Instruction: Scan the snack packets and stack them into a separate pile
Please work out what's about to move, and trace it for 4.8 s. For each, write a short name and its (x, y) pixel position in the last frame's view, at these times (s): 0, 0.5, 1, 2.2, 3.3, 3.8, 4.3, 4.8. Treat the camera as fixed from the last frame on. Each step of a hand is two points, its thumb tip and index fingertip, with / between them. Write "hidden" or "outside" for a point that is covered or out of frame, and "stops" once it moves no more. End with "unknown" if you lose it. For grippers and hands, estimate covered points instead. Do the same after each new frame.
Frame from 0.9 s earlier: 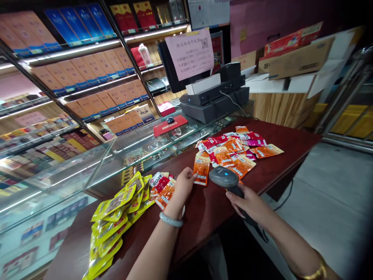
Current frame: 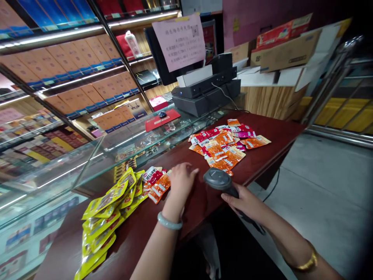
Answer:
gray handheld barcode scanner: (221, 183) (236, 176) (231, 174) (221, 182) (224, 178) (215, 182) (247, 181) (250, 175)
orange snack packet: (221, 166) (219, 170) (222, 183) (177, 184) (173, 177) stops
orange snack packet: hidden hidden hidden (227, 160) (200, 165) (179, 183) stops
orange snack packet: (233, 156) (233, 156) (233, 156) (233, 156) (233, 156) (233, 156) (233, 156) (220, 164)
left hand: (194, 169)/(188, 166) (213, 166)/(205, 163) (222, 178)/(207, 172) (180, 164)/(170, 158) (200, 171)/(193, 168) (174, 178)/(165, 174) (231, 162)/(222, 155) (220, 172)/(210, 164)
right hand: (220, 194)/(220, 192) (234, 186)/(233, 186) (229, 184)/(229, 185) (221, 195)/(221, 194) (224, 189)/(223, 189) (214, 195)/(216, 195) (246, 192)/(242, 189) (248, 187)/(247, 188)

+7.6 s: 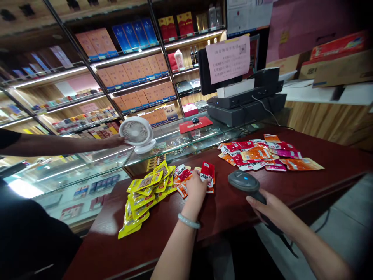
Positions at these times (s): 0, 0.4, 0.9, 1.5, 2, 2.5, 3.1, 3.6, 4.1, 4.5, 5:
gray handheld barcode scanner: (247, 185) (251, 182) (259, 176) (250, 176) (229, 173) (228, 172) (251, 161) (248, 166) (238, 165) (254, 171) (244, 179)
red and white snack packet: (230, 148) (230, 148) (230, 148) (224, 153) (207, 170) (208, 173) (208, 173) (208, 173) hidden hidden hidden
orange snack packet: (227, 157) (227, 157) (227, 157) (227, 157) (227, 157) (227, 157) (232, 142) (222, 147) (212, 161) (198, 164) (198, 164)
orange snack packet: hidden hidden hidden hidden (226, 156) (226, 156) (226, 156) (226, 156) (226, 156) (228, 164) (224, 162)
left hand: (208, 179)/(199, 175) (207, 172)/(197, 163) (229, 150)/(224, 147) (225, 156)/(218, 152) (205, 177)/(200, 173) (195, 175)/(189, 169) (228, 150)/(227, 144) (222, 154)/(217, 148) (207, 167)/(202, 157) (227, 164)/(219, 161) (221, 161)/(216, 160)
right hand: (245, 196)/(245, 197) (249, 193)/(252, 197) (256, 185)/(254, 184) (248, 187)/(249, 187) (227, 182)/(228, 183) (227, 181)/(227, 182) (249, 166)/(249, 170) (248, 171)/(247, 175) (238, 173)/(237, 175) (252, 179)/(253, 185) (244, 187)/(244, 190)

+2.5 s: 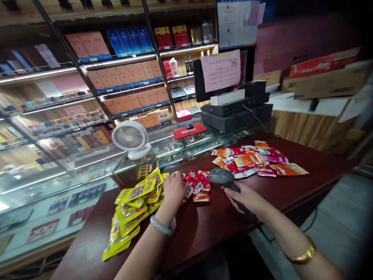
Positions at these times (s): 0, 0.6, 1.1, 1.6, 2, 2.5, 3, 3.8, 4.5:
gray handheld barcode scanner: (224, 179) (246, 167) (244, 172) (234, 172) (249, 178) (240, 185) (241, 184) (253, 181) (252, 183)
orange snack packet: (221, 152) (229, 144) (220, 151) (210, 167) (195, 172) (195, 172) hidden hidden hidden
orange snack packet: (220, 162) (220, 162) (220, 162) (220, 162) (223, 170) (219, 168) (198, 175) hidden hidden
red and white snack packet: hidden hidden hidden hidden (232, 161) (232, 161) (232, 161) (221, 163) (210, 171)
left hand: (191, 182)/(185, 176) (222, 156)/(222, 150) (217, 160)/(212, 154) (203, 173)/(198, 163) (223, 170)/(214, 167) (216, 167)/(212, 166) (205, 163)/(199, 159) (220, 165)/(211, 158) (219, 164)/(213, 157)
right hand: (224, 188)/(224, 189) (244, 173)/(244, 176) (243, 177)/(242, 181) (234, 180)/(233, 182) (248, 186)/(249, 191) (241, 194)/(241, 197) (242, 195)/(239, 196) (253, 190)/(253, 194) (252, 191)/(248, 194)

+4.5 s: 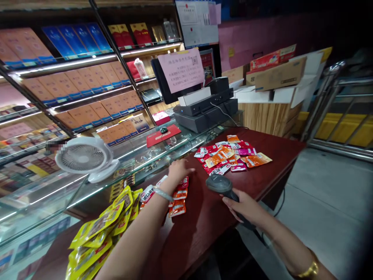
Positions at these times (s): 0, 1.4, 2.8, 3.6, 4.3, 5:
gray handheld barcode scanner: (222, 187) (215, 193) (227, 195) (201, 160) (203, 157) (224, 146)
orange snack packet: (213, 161) (196, 173) (169, 177) stops
red and white snack packet: hidden (209, 172) (200, 183) (186, 169) (180, 179) (180, 179)
left hand: (193, 170)/(187, 163) (196, 168)/(194, 171) (196, 174)/(195, 177) (186, 162)/(187, 164) (174, 165)/(169, 163) (207, 157)/(199, 155)
right hand: (221, 197)/(221, 198) (214, 205)/(215, 205) (227, 210)/(229, 211) (201, 168)/(204, 168) (207, 160)/(204, 162) (229, 147)/(227, 151)

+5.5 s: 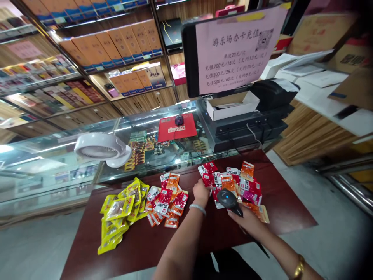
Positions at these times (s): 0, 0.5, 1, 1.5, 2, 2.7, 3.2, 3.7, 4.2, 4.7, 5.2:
gray handheld barcode scanner: (229, 201) (199, 199) (215, 194) (220, 181) (209, 195) (224, 197) (215, 202) (235, 206) (237, 206) (224, 207) (235, 209)
red and white snack packet: (208, 181) (192, 190) (174, 199) (174, 199) hidden hidden hidden hidden hidden hidden hidden
red and white snack packet: (207, 170) (207, 170) (206, 169) (204, 178) (170, 198) hidden hidden hidden hidden hidden hidden
red and white snack packet: hidden (212, 178) (212, 178) (212, 178) (212, 178) (206, 177) (187, 184) (181, 183) stops
orange snack packet: (228, 184) (228, 184) (228, 184) (228, 184) (228, 184) (228, 184) (228, 184) (228, 186) (214, 183) (198, 189) (190, 178)
right hand: (227, 211)/(227, 207) (198, 211)/(201, 210) (217, 204)/(215, 199) (221, 190)/(220, 188) (212, 205)/(210, 200) (226, 207)/(223, 201) (218, 213)/(215, 207) (237, 216)/(234, 210) (239, 215)/(236, 211) (227, 218)/(222, 208) (238, 219)/(235, 213)

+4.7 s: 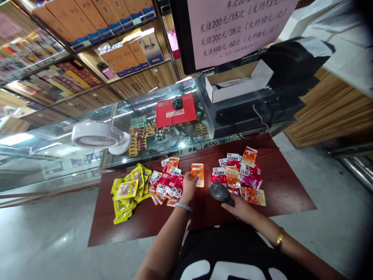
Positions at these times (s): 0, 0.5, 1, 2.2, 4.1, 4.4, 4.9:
gray handheld barcode scanner: (220, 194) (232, 195) (232, 193) (229, 192) (239, 194) (228, 189) (231, 194)
orange snack packet: (198, 175) (189, 165) stops
red and white snack packet: (219, 175) (219, 175) (211, 175) (191, 175) (191, 175) (191, 175) hidden
red and white snack packet: hidden (217, 186) (217, 186) (214, 183) (191, 185) (191, 185) hidden
orange snack packet: (232, 177) (232, 177) (232, 177) (232, 177) (225, 178) (212, 181) (189, 184)
left hand: (198, 174)/(194, 173) (216, 175)/(209, 166) (211, 173)/(204, 169) (211, 182)/(209, 176) (220, 183)/(215, 176) (212, 188)/(207, 181) (215, 177)/(210, 171)
right hand: (222, 205)/(219, 194) (233, 205)/(232, 199) (234, 203)/(232, 198) (230, 203)/(229, 198) (237, 203)/(236, 196) (228, 199)/(227, 192) (231, 204)/(230, 196)

